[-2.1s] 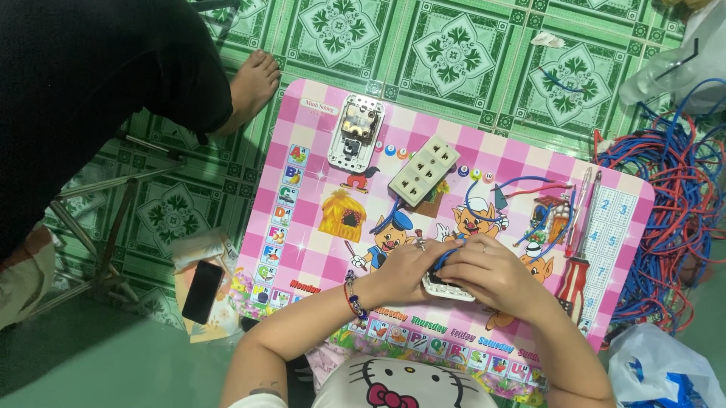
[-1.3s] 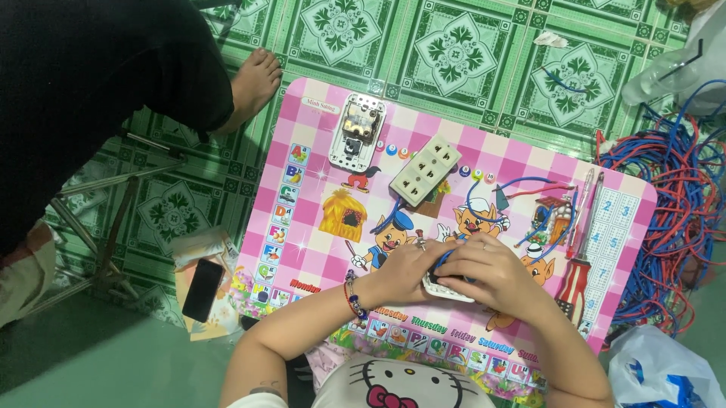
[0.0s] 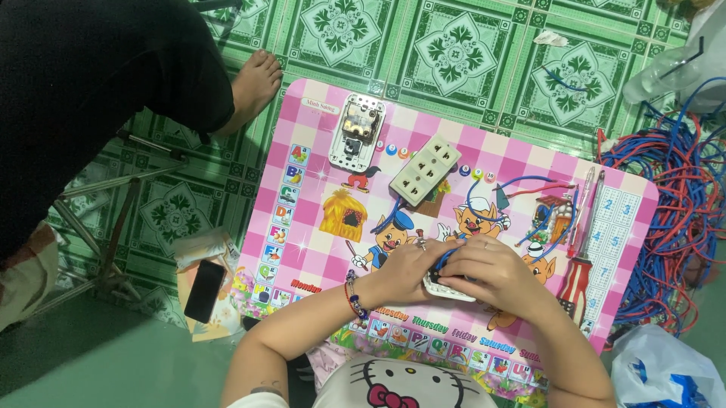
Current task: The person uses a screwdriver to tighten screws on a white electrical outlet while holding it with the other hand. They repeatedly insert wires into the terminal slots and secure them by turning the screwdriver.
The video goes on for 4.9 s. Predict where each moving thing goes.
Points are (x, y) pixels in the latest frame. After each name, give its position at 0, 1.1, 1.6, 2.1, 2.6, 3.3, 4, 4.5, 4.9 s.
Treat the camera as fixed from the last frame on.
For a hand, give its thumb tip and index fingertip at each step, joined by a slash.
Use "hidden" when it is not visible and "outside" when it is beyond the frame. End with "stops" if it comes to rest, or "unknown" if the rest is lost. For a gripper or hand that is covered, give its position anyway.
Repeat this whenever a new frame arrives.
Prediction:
clear-handled screwdriver with red cap: hidden hidden hidden hidden hidden hidden hidden (478, 298) (475, 276)
right hand: (442, 277)/(442, 275) (446, 282)/(444, 280) (443, 280)/(443, 277) (445, 278)/(441, 276) (446, 276)/(443, 275) (446, 274)/(440, 275) (442, 273)/(438, 273) (490, 288)/(489, 278) (461, 300)/(466, 283)

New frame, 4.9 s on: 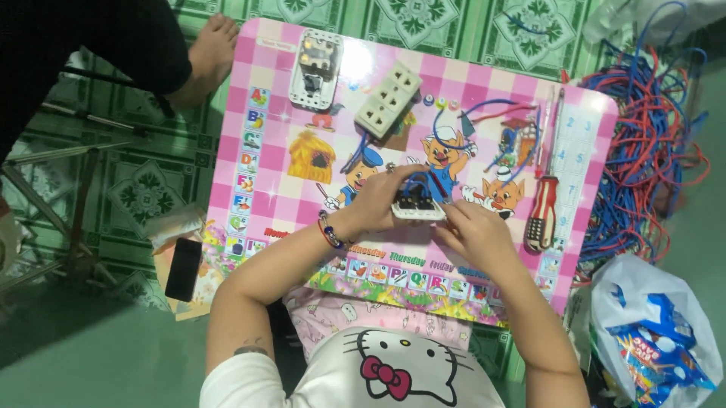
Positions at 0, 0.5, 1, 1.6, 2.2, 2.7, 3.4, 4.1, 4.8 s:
clear-handled screwdriver with red cap: (446, 197) (449, 202) (462, 222) (505, 240) (524, 241) (507, 229) (573, 288) (572, 284) (548, 241)
right hand: (436, 224)/(439, 208) (449, 215)/(440, 200) (462, 227)/(465, 208) (490, 242)/(496, 237) (508, 235)/(513, 225) (471, 230)/(484, 219) (551, 272)/(583, 274) (565, 270)/(576, 275) (562, 245)/(511, 219)

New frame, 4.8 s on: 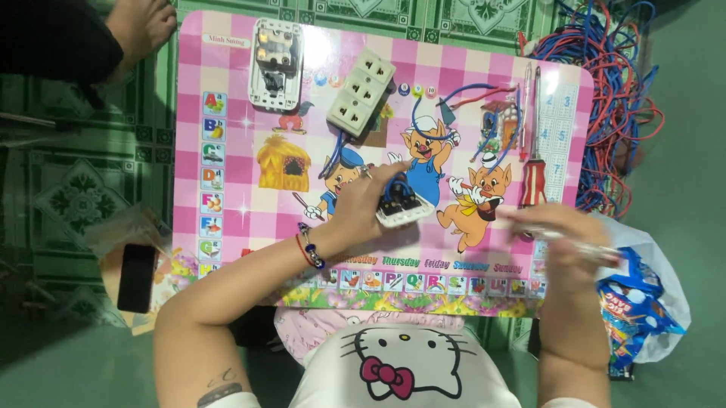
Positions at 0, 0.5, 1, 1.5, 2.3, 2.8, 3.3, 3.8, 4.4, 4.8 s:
white outlet with blue wire loops: (403, 206) (404, 221) (405, 222) (406, 222) (405, 220) (406, 221) (406, 220) (406, 220) (406, 220) (409, 225)
clear-handled screwdriver with red cap: (561, 240) (476, 216) (483, 228) (510, 218) (643, 242) (625, 218) (560, 233) (469, 245) (467, 239) (465, 250)
left hand: (415, 221)/(406, 167) (414, 234)/(408, 182) (413, 233)/(409, 180) (414, 227)/(408, 174) (411, 228)/(408, 178) (414, 226)/(409, 177) (412, 224)/(407, 177) (416, 228)/(412, 180) (415, 228)/(412, 180) (416, 231)/(415, 185)
right hand: (579, 246)/(514, 211) (430, 218)/(438, 207) (437, 215)/(437, 209) (467, 233)/(465, 208) (610, 230)/(636, 219) (588, 198)/(635, 197) (510, 211)/(531, 215) (430, 231)/(436, 234) (427, 229)/(440, 241) (426, 233)/(439, 243)

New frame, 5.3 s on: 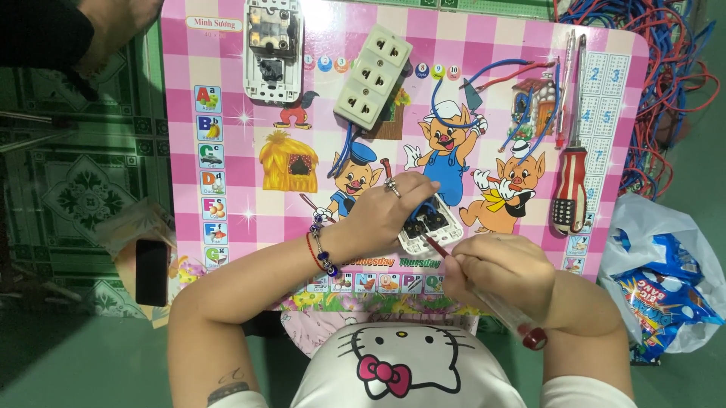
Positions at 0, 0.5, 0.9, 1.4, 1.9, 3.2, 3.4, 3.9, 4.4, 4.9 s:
clear-handled screwdriver with red cap: (484, 290) (499, 285) (493, 281) (491, 282) (486, 286) (550, 261) (541, 266) (498, 271) (500, 277) (496, 272)
left hand: (435, 226)/(437, 185) (431, 225)/(431, 180) (430, 222)/(431, 182) (432, 224)/(431, 180) (432, 223)/(433, 182) (423, 217)/(419, 173) (428, 221)/(420, 174) stops
right hand: (448, 250)/(456, 269) (452, 254)/(469, 268) (448, 249)/(466, 263) (445, 249)/(462, 263) (441, 242)/(465, 268) (512, 267)/(533, 247) (490, 278)/(507, 256) (467, 269)/(467, 260) (483, 288)/(481, 274) (478, 285)/(472, 267)

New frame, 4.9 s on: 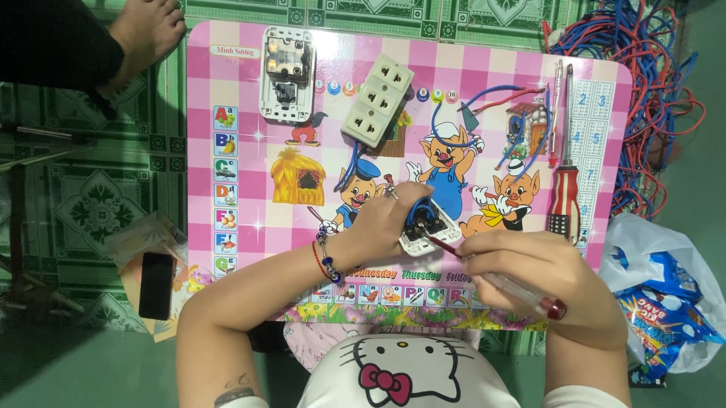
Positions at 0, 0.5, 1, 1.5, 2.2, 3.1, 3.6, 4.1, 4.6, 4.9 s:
clear-handled screwdriver with red cap: (495, 274) (484, 289) (503, 288) (496, 279) (482, 290) (659, 157) (552, 132) (553, 131) (488, 215) (452, 234)
left hand: (430, 232)/(427, 187) (430, 226)/(430, 194) (432, 228)/(430, 192) (432, 228)/(432, 192) (431, 227)/(432, 193) (428, 227)/(438, 196) (429, 226)/(435, 199) (441, 250)/(434, 204) (439, 252)/(432, 203) (437, 237)/(428, 200)
right hand: (478, 287)/(472, 270) (455, 276)/(457, 279) (471, 279)/(469, 285) (460, 264)/(469, 278) (453, 271)/(462, 277) (626, 153)/(636, 149) (547, 148)/(559, 141) (549, 147)/(555, 134) (480, 215)/(468, 205) (444, 236)/(439, 234)

